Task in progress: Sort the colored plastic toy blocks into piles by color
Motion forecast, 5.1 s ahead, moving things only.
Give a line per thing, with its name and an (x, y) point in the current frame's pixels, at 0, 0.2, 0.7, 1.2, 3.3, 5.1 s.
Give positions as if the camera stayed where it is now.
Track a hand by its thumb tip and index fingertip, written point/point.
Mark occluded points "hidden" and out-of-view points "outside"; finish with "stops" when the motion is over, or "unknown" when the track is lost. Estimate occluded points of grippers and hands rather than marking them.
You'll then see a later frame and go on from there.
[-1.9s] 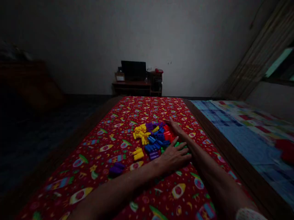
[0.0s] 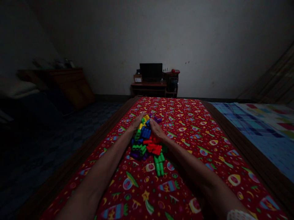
pile of colored plastic blocks: (147, 141) (150, 143) (150, 142) (149, 141) (147, 134) (147, 134)
left hand: (145, 111)/(148, 114) (152, 113)/(155, 113) (146, 171)/(152, 156) (132, 151)/(130, 135) (125, 129)/(128, 126) (124, 123)/(129, 123)
right hand: (149, 119)/(146, 118) (156, 115)/(149, 115) (168, 139)/(164, 133) (174, 182)/(163, 158) (203, 129)/(202, 125) (201, 141)/(197, 137)

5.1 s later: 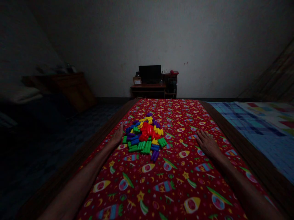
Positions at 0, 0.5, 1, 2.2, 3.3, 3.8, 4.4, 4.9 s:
pile of colored plastic blocks: (145, 136) (158, 137) (156, 138) (173, 139) (174, 143) (172, 137) (167, 132) (164, 139)
left hand: (122, 125)/(127, 125) (162, 119)/(167, 122) (135, 148)/(132, 136) (173, 117)/(174, 122) (190, 129)/(191, 129) (189, 152)/(194, 148) (177, 151)/(182, 142) (152, 129)/(155, 126)
right hand: (199, 141)/(195, 137) (197, 140)/(194, 135) (196, 139)/(195, 133) (196, 139)/(195, 133) (206, 138)/(204, 132) (206, 137)/(206, 132) (207, 136)/(206, 132) (179, 144)/(176, 136)

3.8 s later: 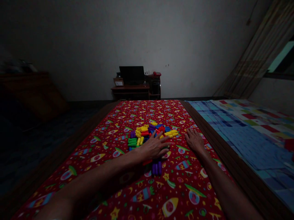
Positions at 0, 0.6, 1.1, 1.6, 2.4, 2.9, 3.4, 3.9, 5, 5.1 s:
pile of colored plastic blocks: (152, 141) (146, 135) (145, 143) stops
yellow plastic block: hidden hidden (157, 139) (160, 142) (185, 118) (180, 114) stops
yellow plastic block: hidden hidden hidden (153, 136) (153, 136) (153, 135) (154, 135) (184, 119) stops
yellow plastic block: hidden hidden hidden (154, 143) (154, 143) (154, 143) (154, 143) (154, 143) (162, 127) (172, 120)
left hand: (168, 153)/(173, 148) (158, 154)/(162, 143) (131, 134)/(136, 130) stops
right hand: (186, 135)/(185, 130) (186, 134)/(185, 131) (160, 146)/(157, 138) (165, 146)/(161, 143) (184, 119)/(185, 122) (151, 137)/(150, 133) (156, 139)/(154, 134) (184, 119)/(185, 120) (162, 129)/(167, 132) (170, 123)/(175, 127)

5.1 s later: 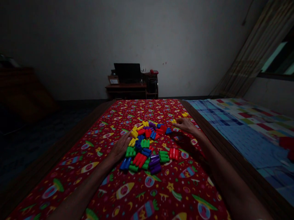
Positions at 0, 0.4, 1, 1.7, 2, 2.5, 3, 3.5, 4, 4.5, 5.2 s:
yellow plastic block: (174, 122) (191, 125) (191, 125) (191, 125) (191, 125) (191, 125) (191, 125) (191, 125) (191, 125) (191, 125) hidden
yellow plastic block: hidden hidden (156, 143) (156, 143) (169, 129) (185, 123) (185, 123) (185, 123) (185, 123) (185, 123) hidden
yellow plastic block: hidden (134, 133) (134, 133) (133, 135) (131, 136) (136, 134) (176, 117) (184, 118) (186, 119) hidden hidden
yellow plastic block: hidden hidden hidden hidden hidden hidden (133, 130) (135, 134) (149, 143) (156, 144) (184, 118)
yellow plastic block: hidden hidden hidden hidden hidden hidden hidden hidden hidden (134, 145) (136, 153)
left hand: (130, 138)/(132, 132) (129, 139)/(131, 133) (130, 138)/(132, 132) (131, 139)/(131, 132) (130, 137)/(130, 134) (135, 136)/(133, 133) (135, 139)/(138, 135) (133, 134)/(133, 133) (142, 141)/(144, 141) (133, 141)/(134, 138) (137, 148)/(138, 141)
right hand: (172, 124)/(177, 128) (164, 127)/(161, 128) (158, 135)/(156, 137) (157, 146)/(152, 142) (172, 127)/(167, 126) (161, 127)/(157, 124) (176, 118)/(174, 117) (181, 117)/(179, 116) (153, 139)/(150, 139) (157, 147)/(153, 146) (187, 115)/(185, 115)

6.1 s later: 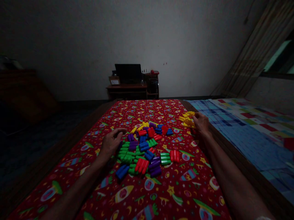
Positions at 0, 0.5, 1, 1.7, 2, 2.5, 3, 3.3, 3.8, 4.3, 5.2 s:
yellow plastic block: (134, 130) (135, 128) (139, 121) (190, 116) (187, 116) hidden hidden hidden hidden hidden hidden
yellow plastic block: (140, 128) (140, 128) (140, 128) (140, 127) (138, 123) (147, 126) (187, 116) hidden hidden hidden hidden
yellow plastic block: (146, 125) (146, 125) (146, 125) (146, 125) (146, 125) (146, 125) (146, 125) (146, 124) (163, 119) (190, 115) hidden
yellow plastic block: hidden hidden hidden hidden hidden hidden (156, 124) (156, 124) (156, 124) (156, 125) (165, 120)
left hand: (123, 133)/(127, 132) (138, 128)/(138, 126) (141, 122)/(140, 114) (141, 129)/(144, 127) (139, 125)/(139, 122) (155, 128)/(154, 124) (136, 122)/(139, 121) (148, 124)/(150, 122) (161, 116)/(163, 111) (156, 124)/(158, 124) (161, 121)/(161, 121)
right hand: (193, 116)/(192, 114) (194, 117)/(193, 121) (162, 123)/(160, 125) (190, 117)/(190, 116) (187, 116)/(187, 114) (154, 131)/(149, 127) (189, 115)/(189, 113) (191, 112)/(188, 113) (158, 120)/(157, 123) (190, 115)/(189, 115) (168, 120)/(167, 124)

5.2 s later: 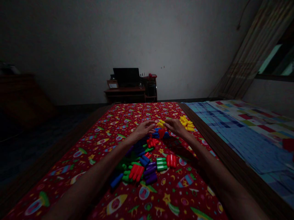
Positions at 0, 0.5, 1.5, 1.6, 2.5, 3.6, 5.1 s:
pile of colored plastic blocks: (143, 158) (143, 158) (135, 158) (134, 159) (134, 168) (134, 165) (134, 165)
yellow plastic block: (161, 123) (183, 119) hidden hidden hidden hidden hidden
red plastic block: hidden hidden (143, 149) (143, 149) (148, 163) (159, 127) hidden
red plastic block: hidden (131, 141) (131, 141) (131, 141) (131, 141) (131, 141) (159, 129)
left hand: (157, 125)/(157, 124) (117, 142)/(121, 140) (112, 142)/(118, 137) (114, 144)/(121, 138) (121, 144)/(130, 145) (117, 142)/(122, 146) (117, 142)/(122, 147)
right hand: (164, 124)/(164, 127) (183, 121)/(182, 120) (149, 132)/(146, 130) (146, 140)/(144, 135) (154, 167)/(149, 158) (146, 161)/(144, 160) (160, 130)/(156, 124)

